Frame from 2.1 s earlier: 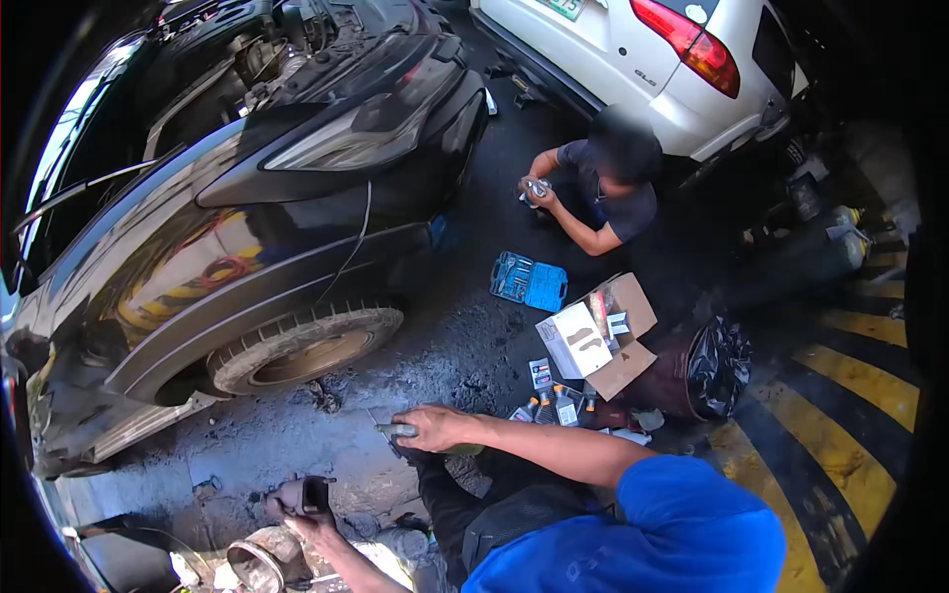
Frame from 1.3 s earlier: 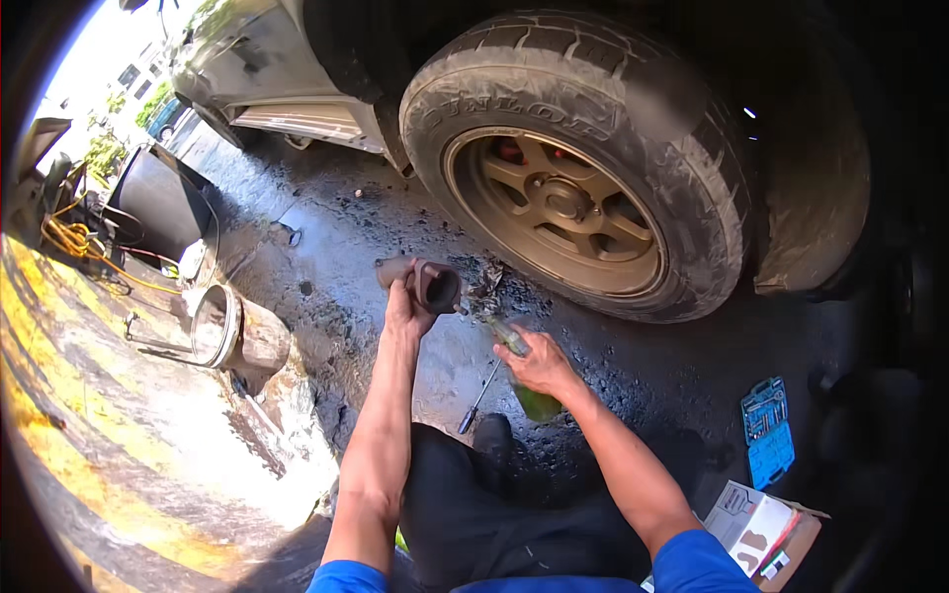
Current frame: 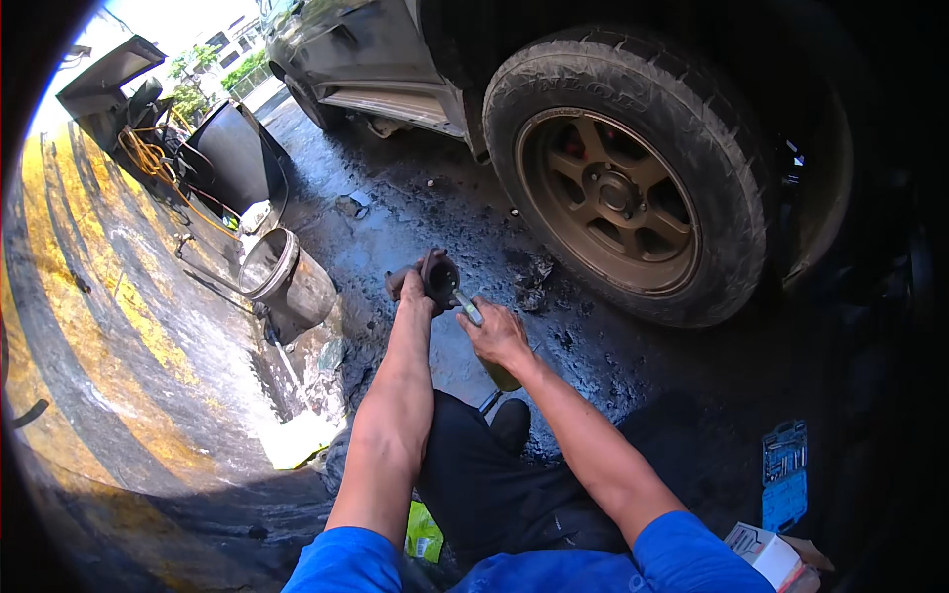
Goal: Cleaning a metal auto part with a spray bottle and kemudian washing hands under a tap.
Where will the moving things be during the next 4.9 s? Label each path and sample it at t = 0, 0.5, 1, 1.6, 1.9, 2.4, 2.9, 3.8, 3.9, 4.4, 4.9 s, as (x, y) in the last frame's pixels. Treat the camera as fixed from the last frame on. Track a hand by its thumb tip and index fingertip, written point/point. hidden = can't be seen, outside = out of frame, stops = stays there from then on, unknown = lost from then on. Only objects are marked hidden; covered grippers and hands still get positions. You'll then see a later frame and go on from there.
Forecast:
rusty flanged metal pipe part: (427, 279) (421, 281) (420, 281) (420, 268) (424, 266) (426, 265) (419, 264) (420, 268) (415, 266) (390, 261) (391, 256)
green spray bottle: (495, 362) (487, 359) (479, 359) (490, 347) (495, 343) (500, 337) (488, 336) (481, 322) (486, 328) (459, 336) (450, 341)
left hand: (421, 256)/(432, 253) (421, 257)/(428, 254) (417, 259)/(427, 255) (419, 249)/(427, 249) (424, 244)/(432, 245) (429, 244)/(437, 245) (414, 241)/(423, 242) (410, 250)/(422, 247) (403, 249)/(416, 245) (364, 243)/(395, 232) (360, 241)/(409, 224)
right hand: (460, 314)/(473, 309) (456, 312)/(473, 303) (445, 311)/(462, 306) (443, 306)/(456, 312) (450, 297)/(462, 306) (454, 295)/(473, 291) (445, 291)/(454, 300) (438, 291)/(452, 280) (437, 285)/(451, 276) (408, 288)/(423, 292) (399, 283)/(412, 285)

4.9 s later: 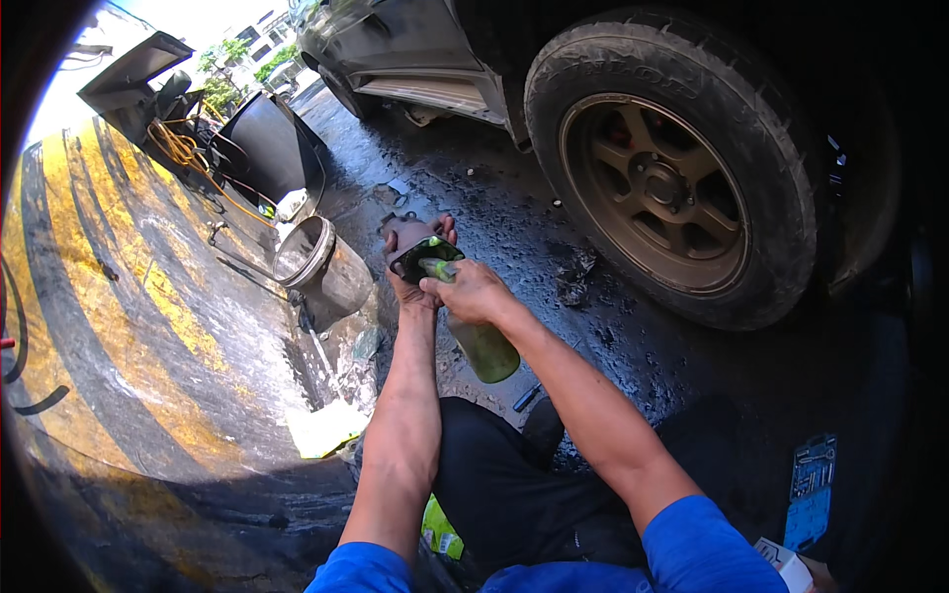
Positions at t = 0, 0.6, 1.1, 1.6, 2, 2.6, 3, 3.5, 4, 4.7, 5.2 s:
rusty flanged metal pipe part: (420, 249) (420, 250) (425, 251) (431, 249) (436, 249) (440, 250) (444, 253) (452, 252) (463, 265) (468, 255) (479, 256)
green spray bottle: (480, 341) (490, 340) (490, 344) (504, 341) (505, 339) (511, 340) (516, 339) (522, 336) (524, 347) (532, 353) (554, 356)
left hand: (387, 233)/(440, 215) (388, 235)/(437, 222) (393, 235)/(440, 226) (402, 229)/(425, 223) (416, 227)/(437, 227) (424, 226)/(442, 227) (439, 231)/(445, 235) (441, 278)/(434, 241) (456, 274)/(459, 245) (463, 260)/(464, 225) (472, 255)/(476, 221)
right hand: (428, 279)/(442, 280) (438, 283)/(459, 283) (441, 287)/(459, 285) (460, 281)/(479, 285) (458, 282)/(478, 282) (465, 280)/(487, 281) (470, 286)/(491, 284) (490, 274)/(500, 286) (487, 293)/(504, 296) (482, 291)/(497, 303) (503, 292)/(527, 296)

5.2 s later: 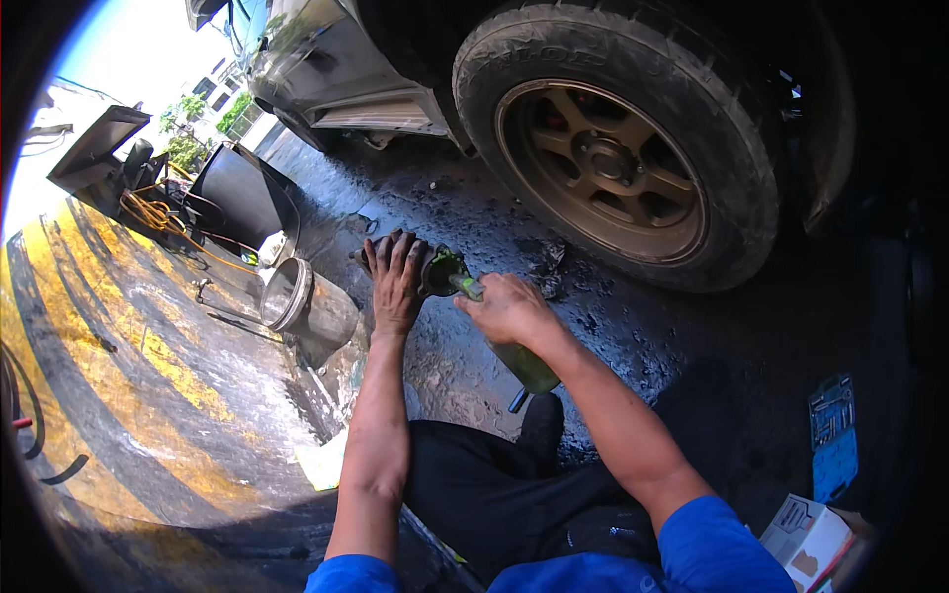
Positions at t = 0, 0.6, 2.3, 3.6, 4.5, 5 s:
rusty flanged metal pipe part: (433, 271) (438, 268) (434, 266) (404, 294) (387, 290) (361, 289)
green spray bottle: (519, 356) (527, 361) (505, 362) (500, 368) (467, 367) (451, 367)
left hand: (427, 272)/(422, 239) (427, 267)/(424, 235) (426, 275)/(419, 240) (390, 276)/(402, 274) (367, 274)/(385, 268) (334, 279)/(368, 256)
right hand: (456, 303)/(483, 302) (464, 308)/(488, 315) (454, 297)/(478, 297) (460, 312)/(470, 322) (409, 315)/(424, 317) (385, 322)/(408, 316)

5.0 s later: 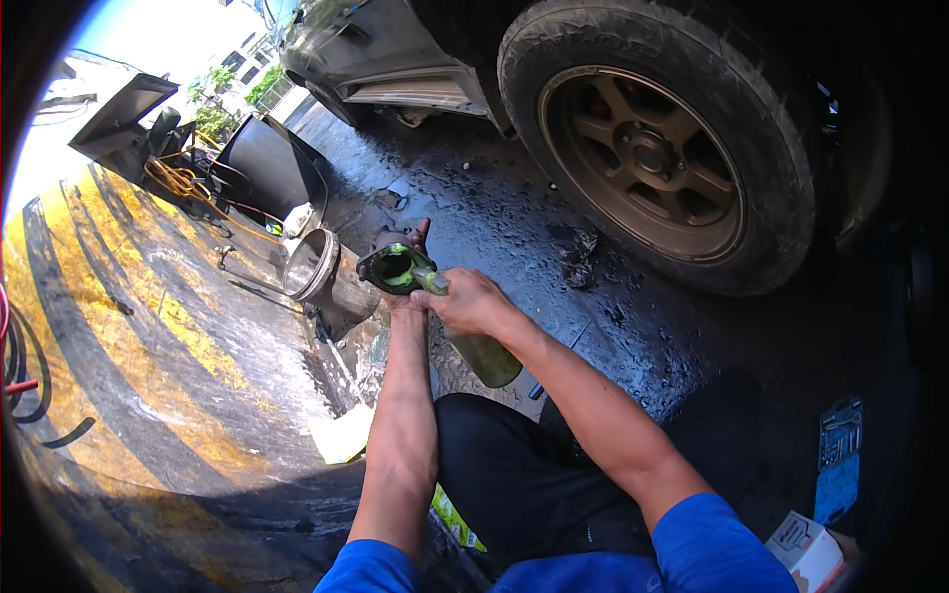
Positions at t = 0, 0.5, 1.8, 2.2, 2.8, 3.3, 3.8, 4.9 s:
rusty flanged metal pipe part: (393, 262) (394, 256) (404, 266) (369, 302) (378, 281) (414, 280) (387, 351) (224, 350)
green spray bottle: (480, 347) (466, 343) (542, 319) (627, 349) (615, 333) (636, 351) stops
left hand: (365, 250)/(402, 229) (366, 254)/(408, 226) (367, 253)/(383, 248) (341, 299)/(351, 286) (369, 249)/(382, 242) (387, 268)/(396, 262) (357, 347)/(366, 343) (196, 367)/(209, 369)
right hand: (418, 296)/(440, 293) (401, 291)/(426, 287) (516, 276)/(530, 270) (608, 321)/(626, 304) (616, 344)/(615, 334) (637, 358)/(658, 319) (667, 314)/(688, 294) (451, 96)/(466, 100)

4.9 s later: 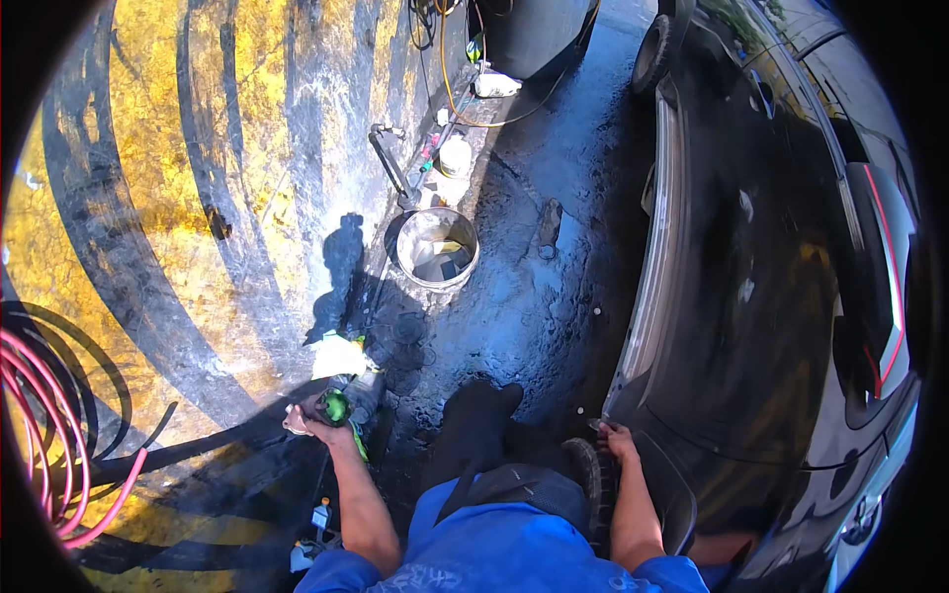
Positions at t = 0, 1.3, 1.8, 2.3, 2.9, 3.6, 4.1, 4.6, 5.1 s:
rusty flanged metal pipe part: (326, 409) (436, 298) (463, 248) (509, 238) (515, 321) (479, 383) (458, 299) (429, 214) (421, 182)
left hand: (298, 407)/(303, 398) (409, 313)/(415, 306) (442, 259)/(438, 266) (497, 260)/(496, 252) (510, 352)/(508, 344) (477, 416)/(465, 417) (450, 326)/(436, 321) (403, 231)/(402, 224) (394, 183)/(397, 182)
right hand: (600, 423)/(599, 427) (600, 114)/(602, 119) (596, 104)/(600, 108) (567, 68)/(569, 73) (522, 85)/(524, 89) (467, 139)/(466, 142) (539, 94)/(542, 98) (600, 89)/(602, 95) (636, 137)/(637, 145)

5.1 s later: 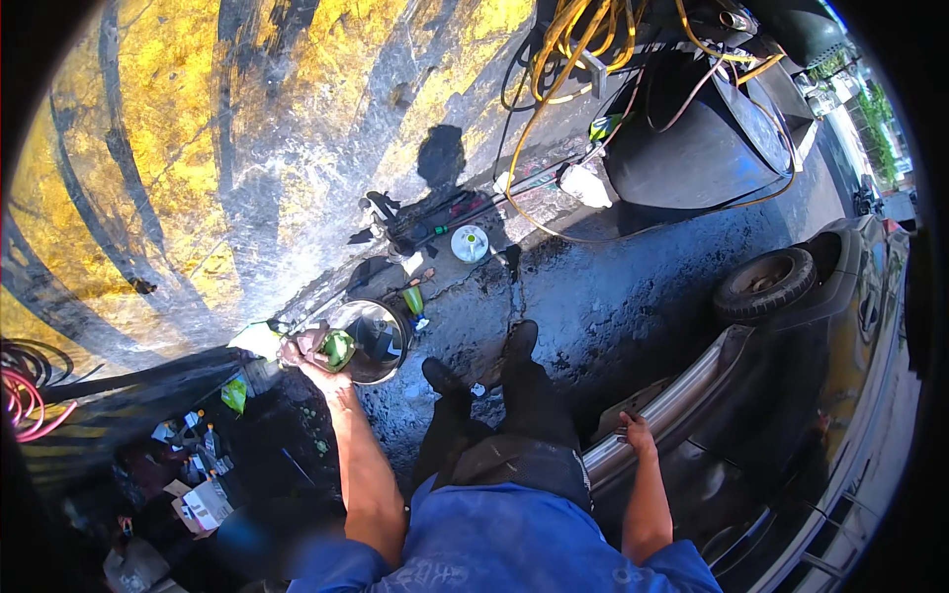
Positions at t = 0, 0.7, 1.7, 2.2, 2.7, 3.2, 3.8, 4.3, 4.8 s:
rusty flanged metal pipe part: (323, 348) hidden (353, 287) (359, 294) (310, 371) (338, 464) (351, 504) (354, 530) (342, 543)
left hand: (290, 343)/(305, 330) (328, 299)/(345, 290) (317, 280)/(336, 263) (317, 288)/(338, 291) (284, 374)/(293, 358) (311, 476)/(318, 459) (330, 518)/(341, 511) (337, 546)/(342, 540) (333, 562)/(329, 548)
right hand: (619, 410)/(618, 411) (660, 339)/(658, 345) (659, 356)/(654, 361) (649, 393)/(647, 396) (667, 344)/(664, 348) (655, 331)/(654, 336) (646, 297)/(643, 303) (605, 275)/(605, 282) (504, 251)/(507, 256)

